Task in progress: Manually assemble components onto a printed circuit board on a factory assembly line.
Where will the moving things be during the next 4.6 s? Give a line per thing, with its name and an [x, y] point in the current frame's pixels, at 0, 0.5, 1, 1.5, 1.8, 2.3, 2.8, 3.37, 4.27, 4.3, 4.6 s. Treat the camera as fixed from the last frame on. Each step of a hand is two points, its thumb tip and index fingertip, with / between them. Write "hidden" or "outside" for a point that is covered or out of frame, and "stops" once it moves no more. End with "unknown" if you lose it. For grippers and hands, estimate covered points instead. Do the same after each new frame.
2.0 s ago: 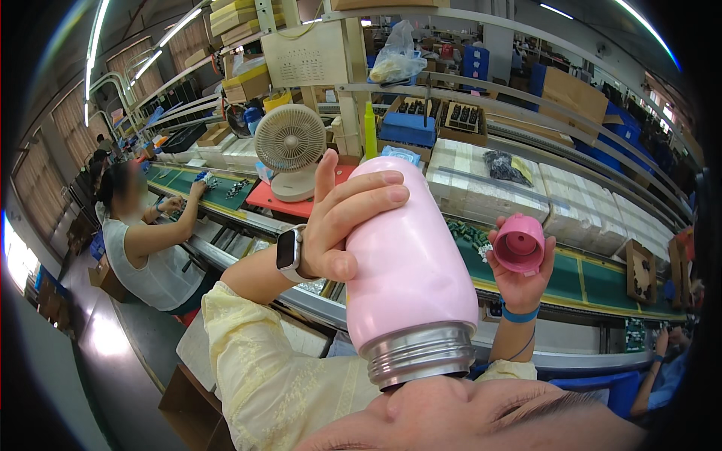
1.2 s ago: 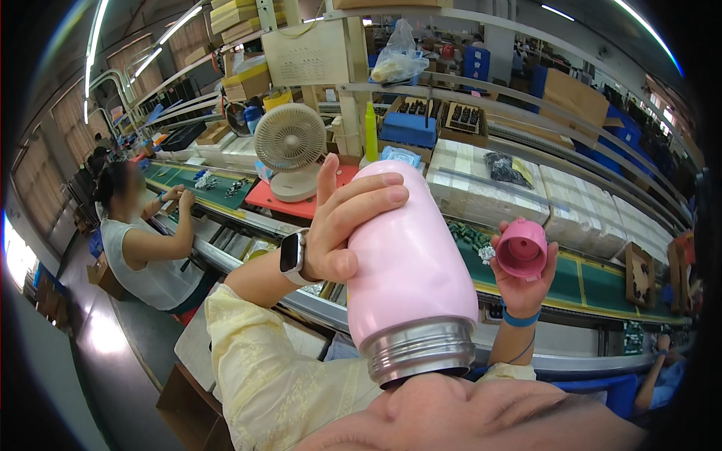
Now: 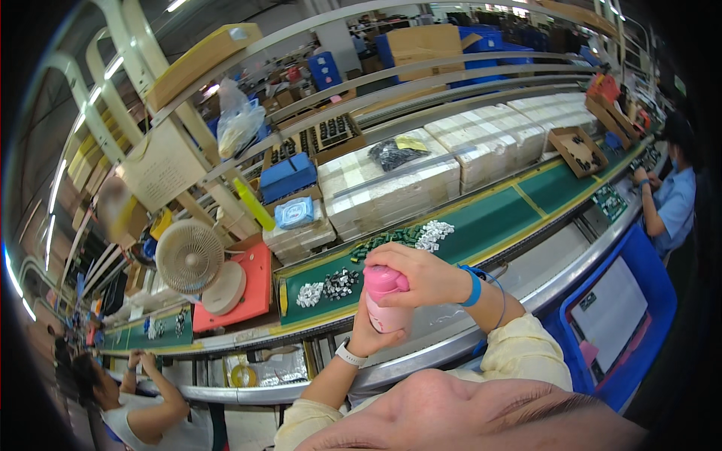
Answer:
light pink thermos bottle: [387, 310] [389, 313] [371, 311] [370, 313] [354, 306] [357, 221] [346, 161] stops
dark pink bottle cap: [385, 281] [369, 269] [370, 274] [375, 281] [339, 285] [345, 184] [335, 139] stops
left hand: [405, 335]/[375, 281] [396, 333]/[371, 287] [393, 331]/[358, 287] [394, 333]/[363, 294] [382, 326]/[341, 293] [393, 313]/[367, 290] [412, 322]/[411, 311] [412, 319]/[411, 310] [404, 306]/[407, 299] [403, 307]/[406, 299] [409, 315]/[411, 307]
right hand: [385, 301]/[373, 263] [373, 291]/[365, 257] [375, 297]/[368, 233] [364, 298]/[363, 231] [369, 325]/[344, 253] [350, 223]/[365, 165] [335, 163]/[352, 125] [336, 165]/[357, 134] [399, 305]/[384, 287] [398, 306]/[384, 289] [404, 310]/[394, 294]

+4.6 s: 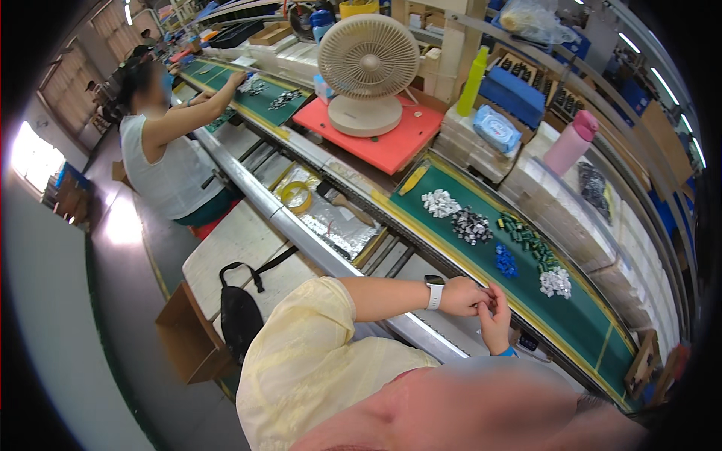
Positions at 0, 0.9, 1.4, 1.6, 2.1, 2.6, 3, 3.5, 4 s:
left hand: [479, 311]/[485, 307] [478, 314]/[480, 311] [479, 313]/[477, 310] [478, 315]/[476, 313] [466, 317]/[473, 315] [459, 316]/[467, 312] [457, 319]/[465, 312] [450, 323]/[456, 315] [450, 325]/[460, 315]
right hand: [480, 304]/[489, 284] [479, 304]/[480, 292] [481, 303]/[481, 291] [481, 305]/[480, 293] [472, 307]/[475, 294] [462, 310]/[465, 295] [459, 312]/[462, 295] [452, 317]/[456, 299] [453, 320]/[459, 300]

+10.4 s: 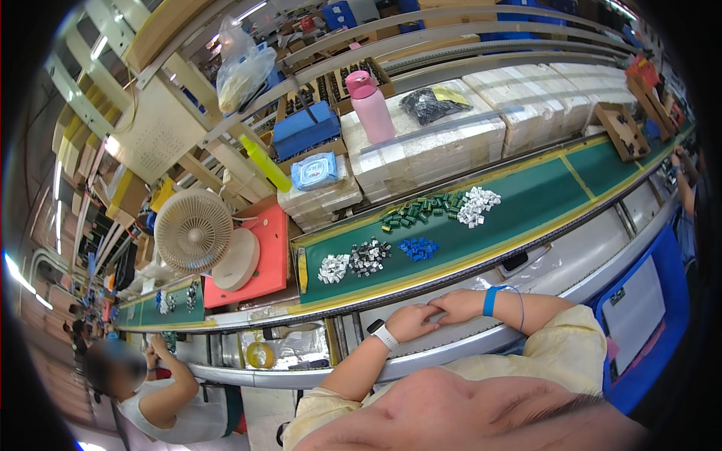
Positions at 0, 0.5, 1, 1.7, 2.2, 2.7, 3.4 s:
left hand: [437, 328]/[438, 312] [435, 328]/[434, 315] [436, 328]/[435, 316] [437, 331]/[435, 318] [387, 272]/[412, 269] [388, 269]/[415, 267] [368, 296]/[371, 283]
right hand: [440, 324]/[431, 309] [438, 326]/[432, 312] [439, 326]/[433, 312] [440, 328]/[434, 313] [426, 292]/[421, 292] [433, 273]/[422, 285] [437, 278]/[438, 275]

